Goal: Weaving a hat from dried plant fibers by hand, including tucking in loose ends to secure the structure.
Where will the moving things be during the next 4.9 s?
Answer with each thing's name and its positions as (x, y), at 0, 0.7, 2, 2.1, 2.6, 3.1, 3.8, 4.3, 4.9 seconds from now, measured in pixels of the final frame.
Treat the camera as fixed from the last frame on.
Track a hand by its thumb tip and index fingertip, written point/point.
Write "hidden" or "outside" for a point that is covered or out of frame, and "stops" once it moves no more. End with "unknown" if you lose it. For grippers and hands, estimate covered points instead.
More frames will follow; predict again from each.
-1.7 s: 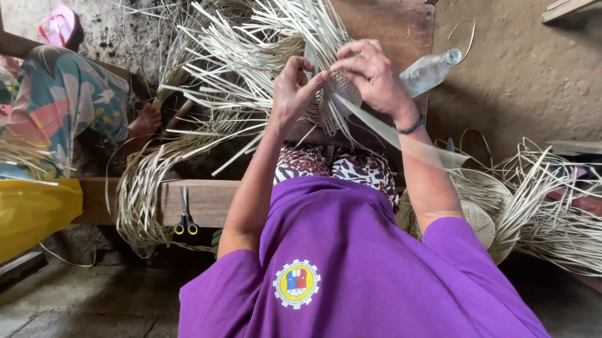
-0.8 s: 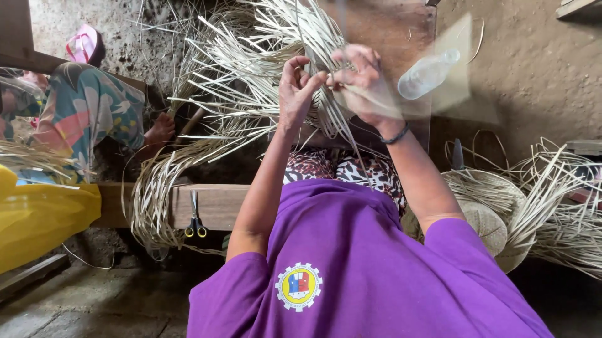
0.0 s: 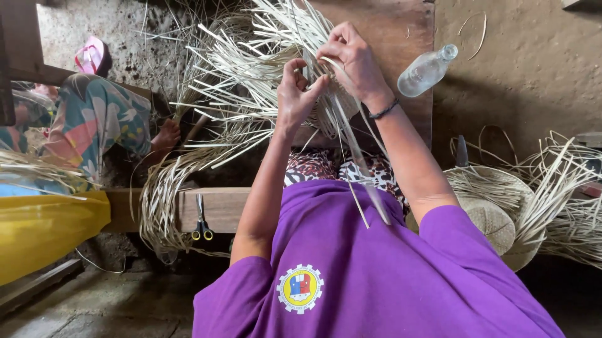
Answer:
left hand: (326, 77)/(307, 65) (326, 78)/(285, 39) (333, 68)/(298, 60) (333, 69)/(300, 60) (335, 71)/(307, 37) (337, 76)/(342, 62) (337, 72)/(341, 55) (335, 71)/(342, 63) (331, 69)/(327, 55)
right hand: (319, 57)/(320, 56) (332, 77)/(320, 52) (341, 75)/(338, 72) (338, 69)/(337, 66) (351, 41)/(342, 38) (339, 68)/(334, 49) (336, 63)/(344, 41) (342, 70)/(341, 56) (336, 67)/(337, 61)

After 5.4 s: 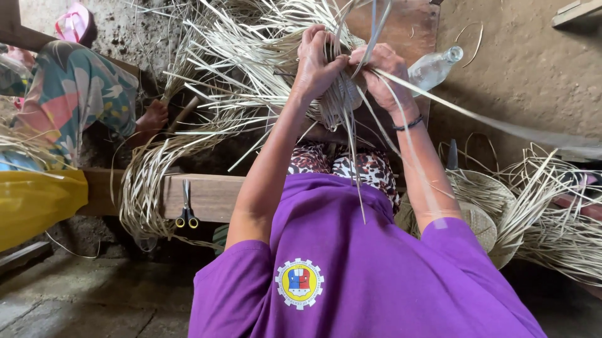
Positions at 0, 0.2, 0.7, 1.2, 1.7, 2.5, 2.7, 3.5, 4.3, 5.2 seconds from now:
left hand: (343, 58)/(336, 46) (344, 58)/(341, 50) (350, 56)/(347, 55) (350, 51)/(350, 49) (355, 57)/(341, 46) (350, 52)/(344, 56) (350, 50)/(342, 55) (311, 27)/(307, 34) (321, 69)/(315, 77) (187, 145)/(187, 149)
right hand: (350, 64)/(349, 60) (344, 45)/(348, 44) (355, 56)/(352, 50) (360, 41)/(355, 38) (355, 45)/(351, 39) (352, 40)/(356, 41) (362, 55)/(361, 54) (348, 113)/(338, 100) (324, 63)/(328, 64) (321, 64)/(332, 68)

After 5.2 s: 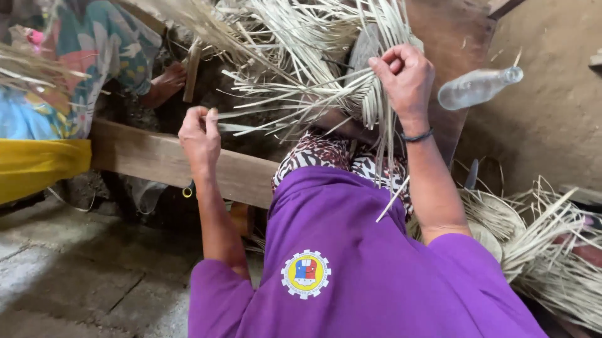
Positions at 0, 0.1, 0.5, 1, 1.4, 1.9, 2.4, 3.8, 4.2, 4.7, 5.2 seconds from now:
partly woven straw hat with loose fibers: (374, 64) (377, 68) (382, 67) stops
left hand: (213, 116)/(211, 120) (226, 102)/(228, 101) (384, 58)/(361, 60) (382, 60)/(366, 67) (380, 61)/(369, 70) (377, 61)/(369, 69) (367, 61)/(357, 67) (375, 65)/(359, 74) (374, 63)/(358, 70) (375, 63)/(368, 59) (369, 65)/(371, 57)
right hand: (371, 59)/(382, 65) (369, 60)/(381, 65) (368, 78)/(389, 49) (410, 46)/(407, 49) (401, 47)/(401, 51) (412, 53)/(411, 51) (332, 83)/(324, 85) (478, 5)/(448, 23) (384, 87)/(412, 42) outside (368, 48)/(374, 49)

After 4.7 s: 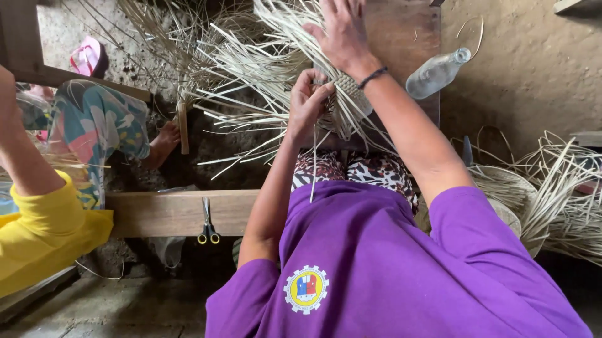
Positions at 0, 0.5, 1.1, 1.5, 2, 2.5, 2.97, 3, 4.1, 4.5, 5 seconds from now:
partly woven straw hat with loose fibers: (339, 84) (341, 88) (344, 86) (343, 87) (344, 89) (350, 94) (356, 94) (357, 95) (359, 101) stops
left hand: (331, 85)/(324, 83) (327, 88)/(326, 80) (332, 80)/(322, 86) (338, 79)/(316, 82) (339, 86)/(321, 90) (343, 96)/(328, 99) (349, 104)/(333, 89) (350, 104)/(332, 95) (225, 137)/(224, 119) (340, 123)/(335, 106) (353, 103)/(339, 95)
right hand: (302, 25)/outside (322, 73)/(328, 73) (362, 105)/(354, 100) (374, 76)/(369, 81) (376, 76)/(358, 67) (381, 91)/(362, 98) (390, 92)/(394, 84) (385, 92)/(387, 86) (341, 102)/(349, 95) (342, 102)/(350, 96) (369, 88)/(363, 86)

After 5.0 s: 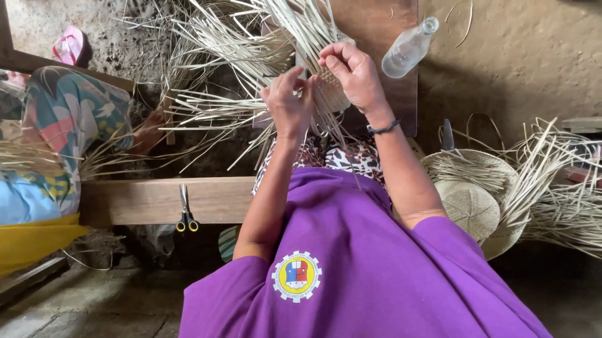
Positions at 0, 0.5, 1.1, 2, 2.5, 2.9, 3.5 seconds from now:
left hand: (318, 77)/(303, 69) (315, 79)/(299, 45) (311, 76)/(289, 44) (323, 73)/(298, 45) (324, 76)/(308, 42) (318, 69)/(297, 44) (324, 72)/(321, 40)
right hand: (327, 57)/(321, 56) (315, 78)/(315, 46) (311, 76)/(317, 70) (329, 81)/(324, 83) (320, 74)/(317, 58) (339, 78)/(324, 77) (330, 59)/(328, 48)

